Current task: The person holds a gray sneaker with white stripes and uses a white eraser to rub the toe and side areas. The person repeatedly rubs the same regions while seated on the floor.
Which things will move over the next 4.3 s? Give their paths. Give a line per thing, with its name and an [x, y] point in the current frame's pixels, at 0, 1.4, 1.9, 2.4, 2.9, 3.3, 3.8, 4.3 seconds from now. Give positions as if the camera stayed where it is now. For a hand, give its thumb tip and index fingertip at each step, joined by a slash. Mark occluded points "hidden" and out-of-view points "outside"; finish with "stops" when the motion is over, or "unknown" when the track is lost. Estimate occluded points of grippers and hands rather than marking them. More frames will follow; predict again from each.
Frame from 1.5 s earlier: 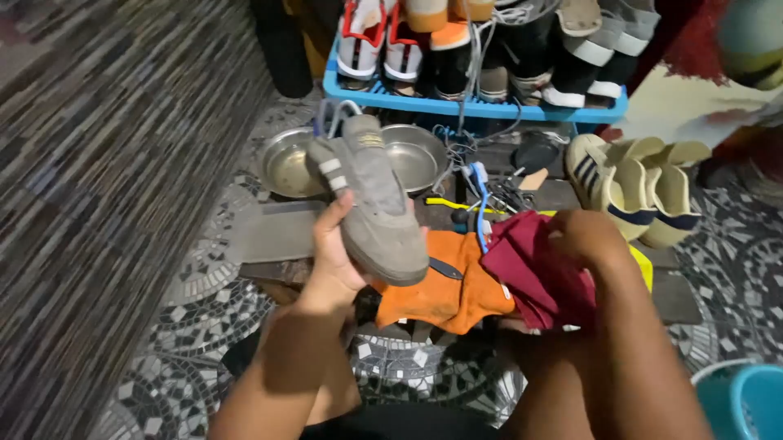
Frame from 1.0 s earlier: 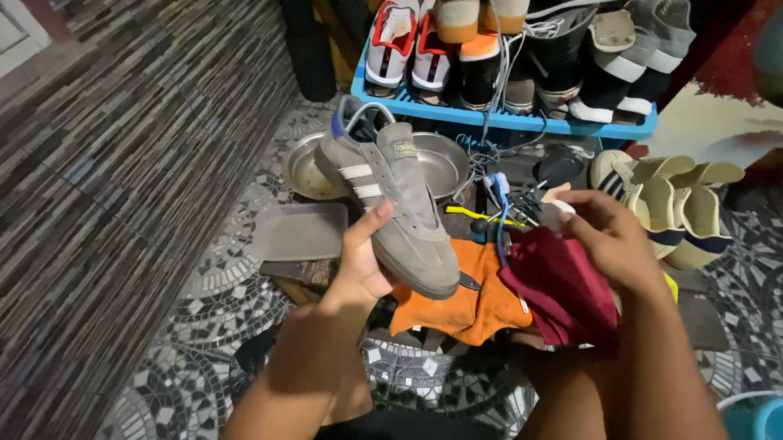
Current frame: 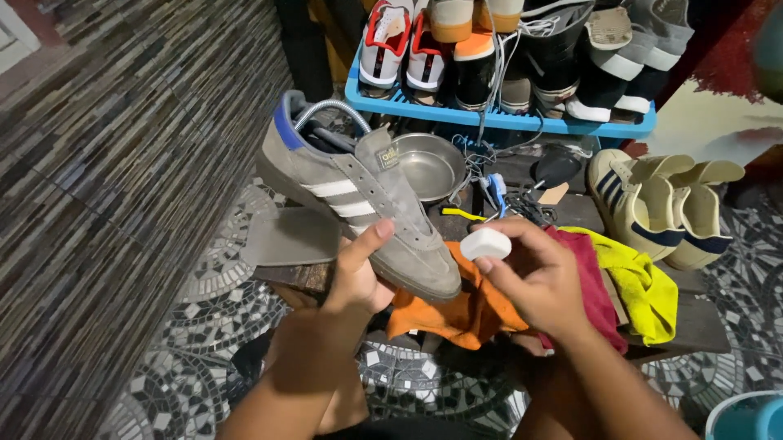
gray sneaker with white stripes: [357, 199] [313, 264] [315, 267] [311, 263] [308, 253] [314, 263] [316, 271] [310, 258]
white eraser block: [486, 244] [468, 230] [466, 233] [463, 233] [465, 227] [467, 231] [463, 235] [461, 238]
left hand: [390, 217]/[384, 183] [441, 251]/[371, 220] [444, 250]/[369, 223] [445, 252]/[364, 228] [454, 246]/[367, 224] [449, 255]/[358, 233] [448, 248]/[352, 228] [445, 246]/[371, 220]
right hand: [476, 264]/[480, 232] [463, 238]/[468, 223] [461, 240]/[464, 222] [460, 237]/[462, 218] [460, 231]/[467, 214] [463, 236]/[469, 220] [457, 241]/[465, 225] [453, 245]/[460, 228]

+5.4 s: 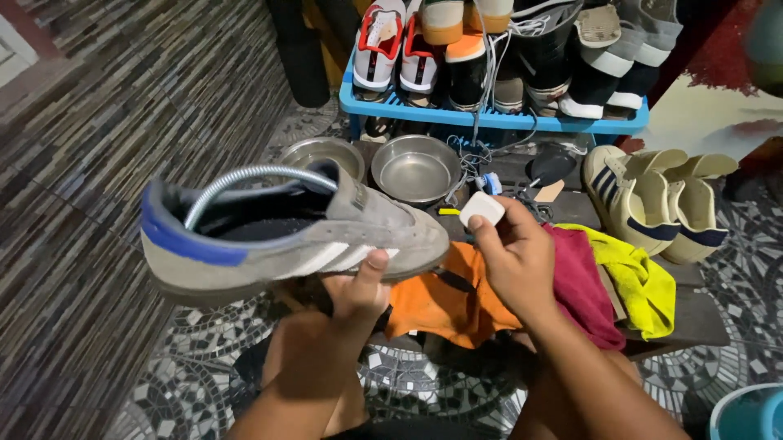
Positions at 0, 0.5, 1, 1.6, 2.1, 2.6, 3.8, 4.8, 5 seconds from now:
gray sneaker with white stripes: [297, 236] [293, 222] [305, 217] [301, 219] [302, 218] [309, 211] [316, 216] [331, 214] [333, 212]
white eraser block: [482, 211] [457, 242] [441, 243] [442, 239] [441, 252] [446, 249] [448, 243] [461, 230] [475, 224]
left hand: [389, 248]/[324, 211] [391, 236]/[297, 195] [404, 229]/[330, 199] [396, 224]/[323, 198] [385, 220]/[315, 198] [377, 221]/[326, 200] [401, 224]/[337, 196] [391, 247]/[347, 203] [400, 264]/[372, 217]
right hand: [482, 219]/[479, 206] [450, 249]/[451, 228] [435, 252]/[438, 231] [436, 245]/[436, 229] [443, 260]/[439, 236] [448, 254]/[446, 232] [446, 250]/[444, 227] [459, 239]/[458, 219] [473, 233]/[469, 218]

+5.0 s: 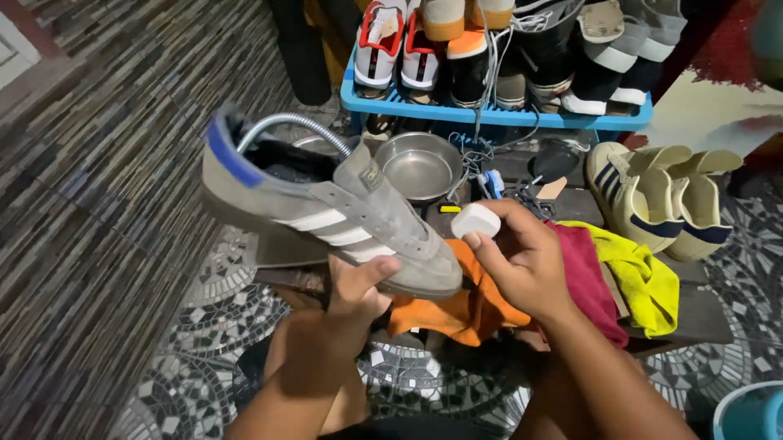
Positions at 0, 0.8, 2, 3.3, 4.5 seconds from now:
white eraser block: [476, 222] [468, 226] [474, 215] [458, 239] [450, 243]
left hand: [401, 263]/[372, 215] [427, 262]/[420, 241] [404, 254]/[376, 199] [436, 256]/[409, 214] [418, 250]/[379, 191]
right hand: [473, 232]/[469, 216] [466, 233]/[462, 221] [481, 221]/[473, 193] [449, 254]/[456, 209] [442, 255]/[451, 212]

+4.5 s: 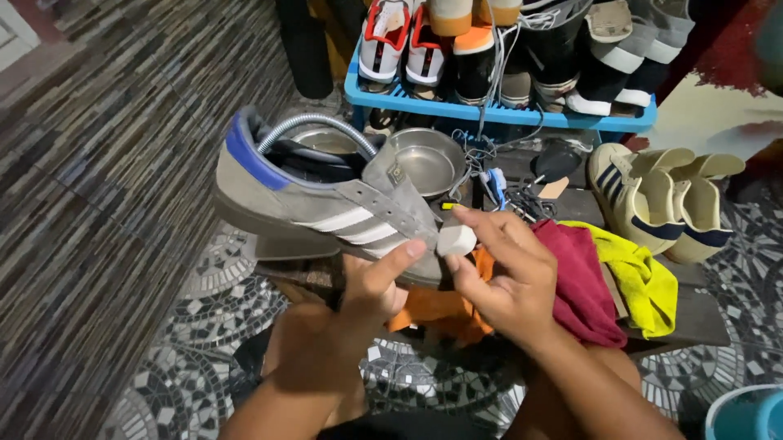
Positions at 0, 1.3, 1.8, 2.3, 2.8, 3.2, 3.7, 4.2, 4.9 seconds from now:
gray sneaker with white stripes: [335, 203] [349, 216] [342, 214] [326, 215] [330, 217] [327, 217] [327, 211] [341, 215] [344, 212]
white eraser block: [455, 241] [468, 224] [465, 246] [454, 247] [466, 227] [462, 230] [456, 242] [464, 219] [468, 225]
left hand: [422, 248]/[384, 187] [429, 284]/[421, 274] [429, 255]/[390, 189] [421, 255]/[371, 196] [447, 256]/[398, 207] [438, 252]/[389, 199] [436, 250]/[390, 191] [434, 260]/[393, 197] [424, 255]/[386, 186]
right hand: [447, 253]/[457, 210] [463, 237]/[470, 194] [457, 258]/[461, 216] [446, 259]/[454, 221] [460, 236]/[469, 199] [457, 241]/[468, 201] [446, 255]/[455, 212] [460, 227]/[466, 190] [464, 235]/[467, 194]

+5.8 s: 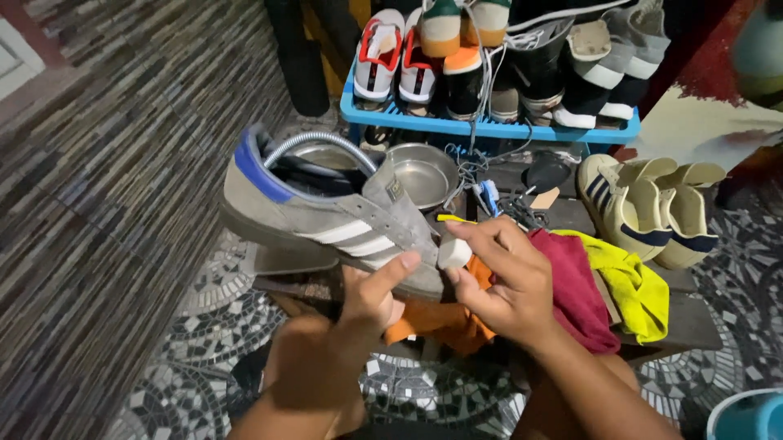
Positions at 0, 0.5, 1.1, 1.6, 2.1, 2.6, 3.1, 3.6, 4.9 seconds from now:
gray sneaker with white stripes: [339, 218] [337, 218] [324, 225] [320, 223] [325, 222] [343, 219] stops
white eraser block: [454, 254] [451, 249] [449, 251] [440, 262] [453, 244] [458, 248] [462, 239] [450, 255] [459, 238]
left hand: [418, 257]/[378, 199] [422, 259]/[378, 201] [430, 262]/[378, 213] [422, 259]/[370, 206] [412, 256]/[363, 196] [398, 261]/[371, 210] [401, 256]/[378, 203] [405, 253]/[382, 203] [407, 265]/[384, 214]
right hand: [447, 262]/[448, 225] [444, 261]/[447, 224] [441, 262]/[450, 223] [429, 272]/[437, 236] [445, 255]/[452, 212] [449, 267]/[452, 224] [458, 251]/[461, 213] [445, 267]/[444, 229] [457, 247]/[456, 213]

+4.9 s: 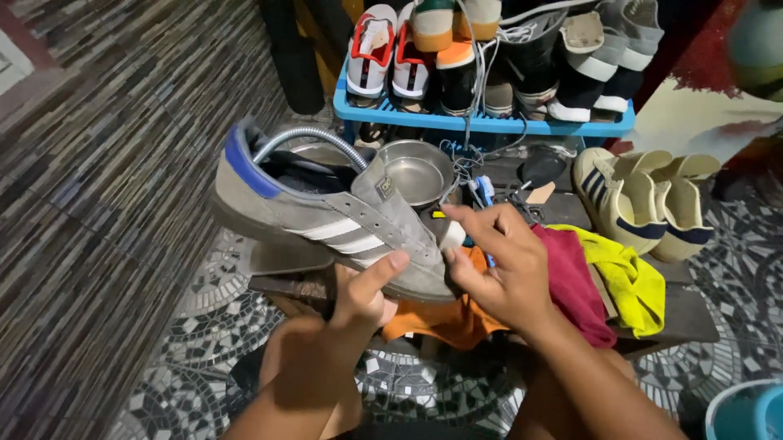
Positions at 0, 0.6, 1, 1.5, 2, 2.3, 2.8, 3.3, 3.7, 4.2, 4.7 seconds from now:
white eraser block: [451, 235] [450, 222] [451, 247] [449, 229] [451, 236] [452, 234] [440, 256] [446, 237] [449, 232] [444, 246] [448, 228]
left hand: [401, 263]/[377, 212] [408, 256]/[392, 202] [393, 256]/[380, 207] [401, 252]/[384, 202] [399, 255]/[380, 204] [395, 256]/[376, 203] [392, 248]/[377, 194] [389, 250]/[370, 199] [389, 246]/[374, 196] [400, 252]/[383, 204] [398, 243]/[389, 210]
right hand: [450, 244]/[448, 210] [448, 234]/[450, 199] [441, 263]/[448, 218] [446, 239]/[450, 201] [448, 247]/[451, 207] [448, 244]/[448, 208] [434, 266]/[438, 227] [442, 252]/[450, 215] [446, 245]/[454, 208] [439, 257]/[439, 218] [449, 239]/[449, 201]

